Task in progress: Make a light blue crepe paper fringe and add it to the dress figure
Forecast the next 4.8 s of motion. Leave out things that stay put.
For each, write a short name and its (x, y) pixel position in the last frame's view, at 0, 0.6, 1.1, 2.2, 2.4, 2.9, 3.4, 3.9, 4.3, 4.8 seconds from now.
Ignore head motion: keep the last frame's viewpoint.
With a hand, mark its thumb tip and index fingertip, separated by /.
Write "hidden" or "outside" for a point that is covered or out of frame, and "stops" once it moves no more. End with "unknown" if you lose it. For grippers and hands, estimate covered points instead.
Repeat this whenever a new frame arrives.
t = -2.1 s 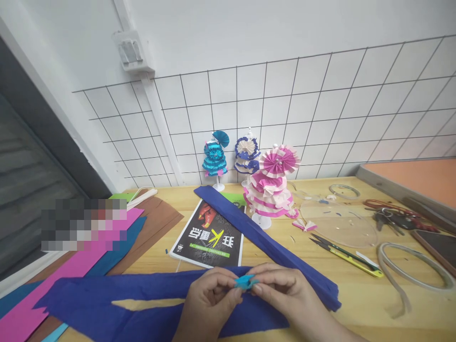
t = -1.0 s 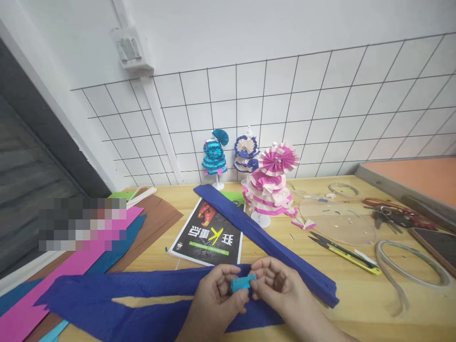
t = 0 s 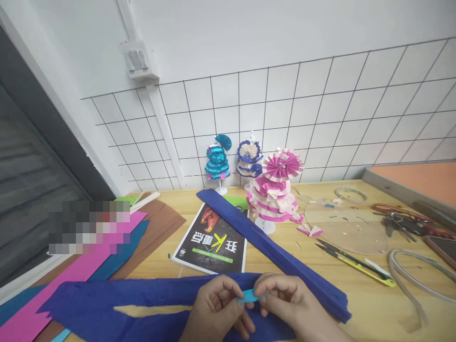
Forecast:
light blue pleated crepe paper piece: (249, 296) (250, 298) (252, 302) (257, 301) (256, 305) (256, 301) (254, 300) (248, 297) (247, 302) (247, 309)
left hand: (249, 298)/(243, 299) (245, 295)/(240, 300) (249, 301)/(242, 306) (245, 310)/(252, 316) (246, 312)/(254, 320) (245, 306)/(251, 310) (243, 304)/(249, 310) (244, 303)/(247, 302) (252, 318)/(252, 307) (247, 290)/(243, 307)
right hand: (255, 296)/(254, 301) (260, 295)/(253, 300) (249, 309)/(257, 305) (257, 309)/(248, 285) (253, 308)/(247, 307) (253, 305)/(248, 302) (255, 302)/(249, 303) (254, 298)/(248, 302) (250, 314)/(247, 323) (251, 323)/(248, 334)

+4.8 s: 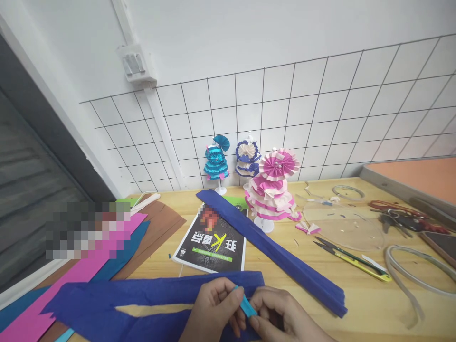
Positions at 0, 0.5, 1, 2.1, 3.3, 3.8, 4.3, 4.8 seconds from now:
light blue pleated crepe paper piece: (247, 306) (245, 298) (249, 288) (249, 294) (249, 299) (252, 298) (242, 291) (242, 284)
left hand: (245, 287)/(242, 304) (245, 286)/(243, 298) (247, 292)/(243, 294) (245, 308)/(248, 289) (246, 291)/(248, 297) (247, 294)/(243, 291) (242, 290)/(237, 279) (247, 298)/(240, 268)
right hand: (250, 319)/(247, 329) (247, 304)/(248, 318) (255, 290)/(248, 279) (251, 293)/(253, 298) (249, 324)/(240, 291) (251, 304)/(247, 306) (255, 298)/(241, 302) (259, 301)/(250, 299)

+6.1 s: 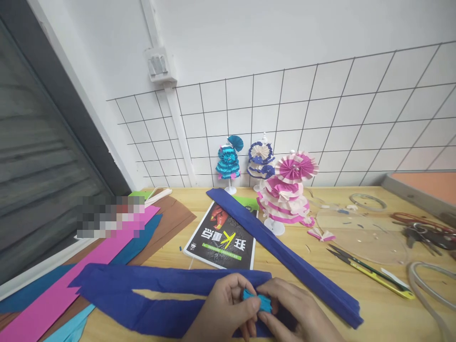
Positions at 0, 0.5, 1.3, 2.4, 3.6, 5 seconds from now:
light blue pleated crepe paper piece: (259, 301) (262, 298) (260, 299) (254, 293) (253, 290) (252, 294)
left hand: (265, 299)/(257, 298) (262, 301)/(255, 297) (262, 300)/(257, 295) (260, 299)/(252, 277) (257, 296)/(249, 274) (261, 293)/(253, 280)
right hand: (263, 310)/(256, 304) (265, 307)/(257, 294) (262, 306)/(255, 304) (254, 307)/(255, 322) (255, 298)/(247, 302) (264, 308)/(252, 311)

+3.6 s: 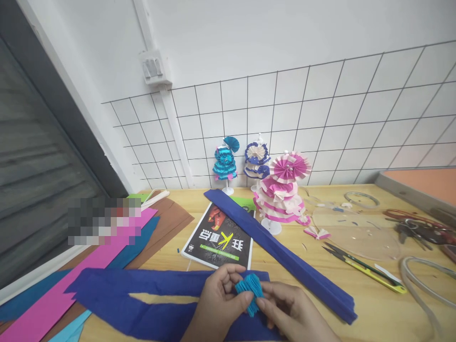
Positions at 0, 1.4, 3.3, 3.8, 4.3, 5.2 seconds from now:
light blue pleated crepe paper piece: (250, 290) (249, 293) (256, 262) (257, 259) (257, 256) (260, 267)
left hand: (253, 296)/(246, 274) (257, 293)/(250, 280) (238, 266)/(229, 256) (240, 270)/(239, 260) (265, 256)/(265, 268) (271, 268)/(269, 280)
right hand: (252, 298)/(244, 302) (261, 307)/(249, 311) (262, 269)/(253, 275) unknown

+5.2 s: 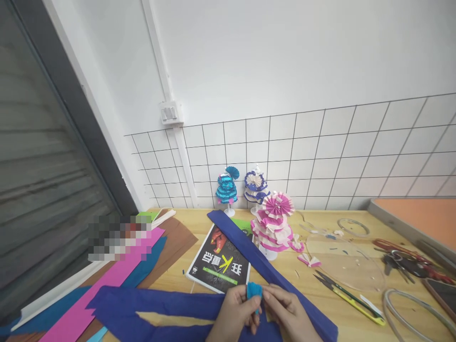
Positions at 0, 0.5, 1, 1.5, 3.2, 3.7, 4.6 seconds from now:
light blue pleated crepe paper piece: (254, 293) (255, 294) (257, 297) (260, 296) (247, 281) (248, 283) (256, 291)
yellow and black snips: (349, 297) (349, 297) (349, 297) (349, 297) (339, 287) (345, 294) hidden
left hand: (263, 295)/(262, 305) (268, 305)/(267, 307) (268, 306)/(266, 308) (267, 302)/(267, 297) (249, 282)/(248, 278) (249, 282)/(249, 278) (262, 294)/(259, 294)
right hand: (263, 292)/(255, 303) (263, 291)/(254, 292) (262, 293)/(257, 291) (260, 295)/(256, 293) (355, 299)/(348, 306) (355, 301)/(340, 292) unknown

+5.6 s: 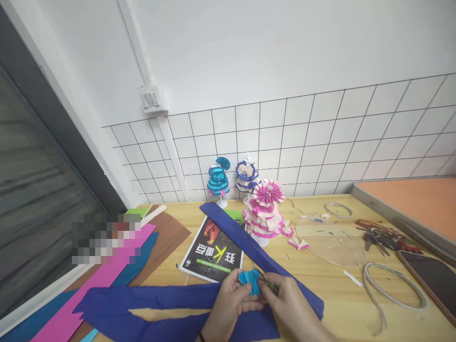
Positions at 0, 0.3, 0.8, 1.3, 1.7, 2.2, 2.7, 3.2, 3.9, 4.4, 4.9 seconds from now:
light blue pleated crepe paper piece: (250, 280) (249, 282) (250, 283) (249, 283) (249, 278) (233, 264) (236, 268) (241, 272) stops
yellow and black snips: (271, 284) (271, 288) (271, 284) (271, 284) (272, 282) (253, 283) stops
left hand: (256, 282)/(253, 282) (259, 284)/(255, 281) (257, 285)/(253, 283) (258, 286)/(254, 282) (254, 282)/(250, 282) (235, 265)/(233, 261) (238, 269)/(238, 265) (244, 271)/(246, 270) stops

